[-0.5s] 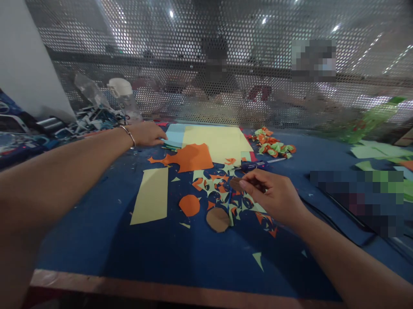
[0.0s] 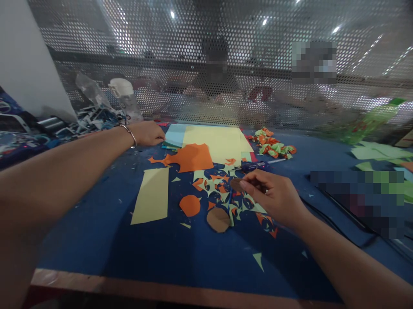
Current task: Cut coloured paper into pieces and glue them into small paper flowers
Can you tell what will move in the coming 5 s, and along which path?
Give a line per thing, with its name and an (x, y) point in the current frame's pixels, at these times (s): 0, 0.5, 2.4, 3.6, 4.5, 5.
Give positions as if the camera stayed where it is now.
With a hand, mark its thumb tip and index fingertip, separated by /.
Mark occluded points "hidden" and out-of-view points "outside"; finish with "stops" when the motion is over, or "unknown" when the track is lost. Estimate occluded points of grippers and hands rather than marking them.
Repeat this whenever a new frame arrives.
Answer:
light blue paper sheet: (176, 135) (176, 135) hidden (218, 166) (216, 171) (219, 172)
small brown cardboard disc: (236, 185) (236, 185) (237, 186) (233, 192) (232, 198) (233, 197)
right hand: (243, 182)/(244, 189) (242, 184)/(243, 190) (240, 182)/(241, 188) (233, 187)/(243, 200) (231, 194)/(248, 204) (232, 194)/(247, 204)

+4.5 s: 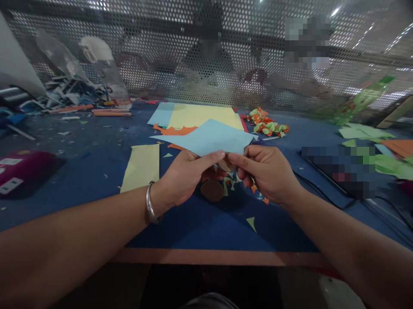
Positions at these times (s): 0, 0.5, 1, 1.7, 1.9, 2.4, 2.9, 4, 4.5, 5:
light blue paper sheet: (210, 138) (213, 139) (205, 135) (188, 132) (190, 132) (190, 133) (190, 132) (189, 133) (193, 129) (197, 129)
small brown cardboard disc: (226, 163) (228, 163) (215, 146) (207, 141) (208, 143) (210, 146) (209, 146) (214, 149) stops
dark thread snips: hidden hidden hidden (254, 163) (254, 168) (245, 164) (243, 163) (237, 158) (238, 157) (235, 155)
left hand: (229, 153)/(230, 163) (232, 156)/(230, 160) (219, 143)/(216, 151) (211, 137)/(209, 142) (212, 140)/(211, 146) (216, 141)/(215, 147) (217, 142)/(213, 149) (220, 146)/(218, 154) (221, 144)/(218, 151) (219, 144)/(217, 148)
right hand: (225, 157)/(242, 170) (226, 158)/(241, 171) (242, 144)/(248, 155) (250, 164)/(252, 167) (248, 157)/(251, 161) (235, 154)/(237, 155) (233, 154)/(233, 159) (230, 150)/(238, 165) (231, 151)/(236, 163) (230, 151)/(231, 162)

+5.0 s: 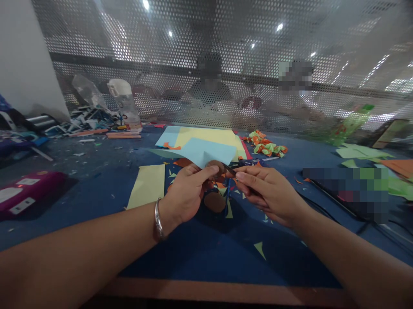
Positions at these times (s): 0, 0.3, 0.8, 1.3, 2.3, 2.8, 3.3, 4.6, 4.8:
light blue paper sheet: (203, 152) (204, 152) (204, 153) (204, 154) (202, 154) (199, 148) (189, 144) (196, 143) (197, 141)
small brown cardboard disc: (216, 170) (216, 171) (216, 174) (217, 174) (217, 174) (216, 171) (208, 162) (211, 166) (211, 166)
dark thread snips: (239, 176) (238, 177) (238, 179) (240, 177) (239, 176) (240, 173) (231, 161) stops
left hand: (223, 165)/(222, 170) (222, 167)/(222, 170) (222, 169)/(222, 171) (223, 170)/(224, 173) (224, 171)/(224, 172) (224, 170)/(222, 173) (215, 159)/(214, 166) (218, 165)/(217, 168) (218, 165)/(216, 169)
right hand: (233, 172)/(235, 182) (234, 173)/(238, 184) (234, 176)/(235, 183) (235, 176)/(233, 181) (236, 175)/(234, 180) (237, 174)/(234, 179) (226, 160)/(227, 169) stops

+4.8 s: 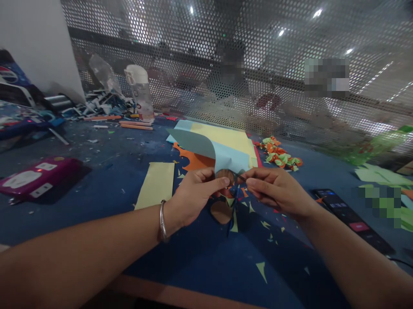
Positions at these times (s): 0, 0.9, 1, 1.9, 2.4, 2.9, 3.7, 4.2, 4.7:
light blue paper sheet: (213, 150) (221, 148) (222, 148) (223, 149) (220, 147) (216, 152) (217, 157) stops
small brown cardboard disc: (225, 179) (229, 182) (229, 183) (228, 181) (228, 181) (227, 180) (229, 182) (230, 183) (231, 185)
dark thread snips: (246, 180) (249, 181) (249, 183) (250, 184) (250, 183) (249, 183) (251, 184) (251, 186) (250, 188)
left hand: (232, 180)/(230, 182) (236, 186)/(228, 192) (236, 187)/(228, 193) (233, 185)/(227, 195) (235, 185)/(231, 190) (236, 186)/(233, 185) (234, 185)/(235, 186) (236, 186)/(240, 185) (238, 189)/(240, 191)
right hand: (244, 180)/(241, 186) (251, 185)/(248, 190) (251, 186)/(248, 191) (251, 186)/(247, 190) (251, 186)/(249, 190) (250, 186)/(245, 189) (251, 187)/(245, 189) (252, 189)/(244, 190) (252, 190)/(244, 190)

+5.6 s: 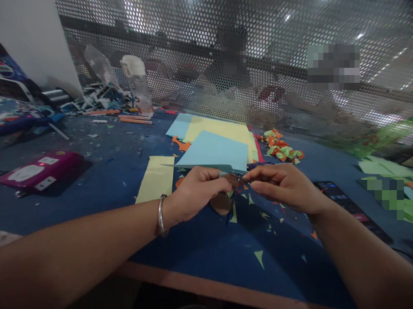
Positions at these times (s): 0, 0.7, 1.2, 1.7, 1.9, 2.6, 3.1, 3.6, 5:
small brown cardboard disc: (230, 181) (232, 187) (229, 187) (228, 179) (224, 171) (229, 175) stops
dark thread snips: (248, 182) (244, 185) (244, 180) (250, 170) (252, 169) (247, 177) stops
left hand: (235, 187)/(227, 195) (237, 197)/(233, 207) (237, 200)/(230, 213) (236, 177)/(231, 186) (228, 171)/(225, 178) (233, 174)/(236, 177) (235, 176)/(235, 181) (234, 176)/(228, 186) (235, 181)/(225, 191)
right hand: (248, 185)/(243, 185) (239, 200)/(240, 189) (233, 194)/(244, 192) (239, 176)/(244, 179) (251, 166)/(245, 181) (246, 176)/(240, 185) (247, 177)/(241, 185) (247, 178)/(244, 190) (245, 177)/(247, 193)

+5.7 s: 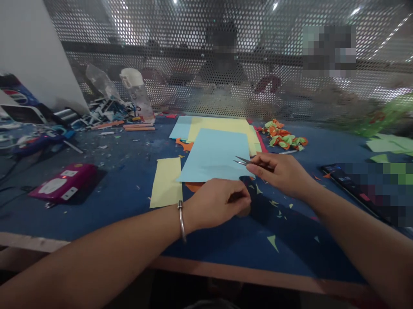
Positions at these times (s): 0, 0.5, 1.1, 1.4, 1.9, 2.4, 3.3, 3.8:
light blue paper sheet: (217, 155) (223, 150) (182, 136) (180, 129) (160, 147) (153, 152) stops
small brown cardboard disc: (240, 203) (240, 208) (240, 208) (240, 208) (240, 208) (240, 206) (245, 194) (254, 208)
dark thread snips: (252, 164) (259, 162) (267, 179) (267, 180) hidden hidden hidden hidden
small light blue paper circle: hidden hidden hidden hidden hidden hidden (241, 189) (233, 186)
left hand: (247, 199)/(248, 203) (223, 168)/(222, 155) (206, 152)/(196, 122) (207, 155)/(196, 121) (208, 151)/(188, 130) (226, 178)/(228, 175) (244, 197)/(235, 195) (232, 187)/(229, 181)
right hand: (247, 167)/(252, 173) (253, 166)/(260, 170) (258, 183)/(269, 184) (258, 185)/(270, 184) (249, 193)/(254, 191) (241, 215)/(247, 205) (244, 202)/(241, 193) (249, 200)/(252, 198)

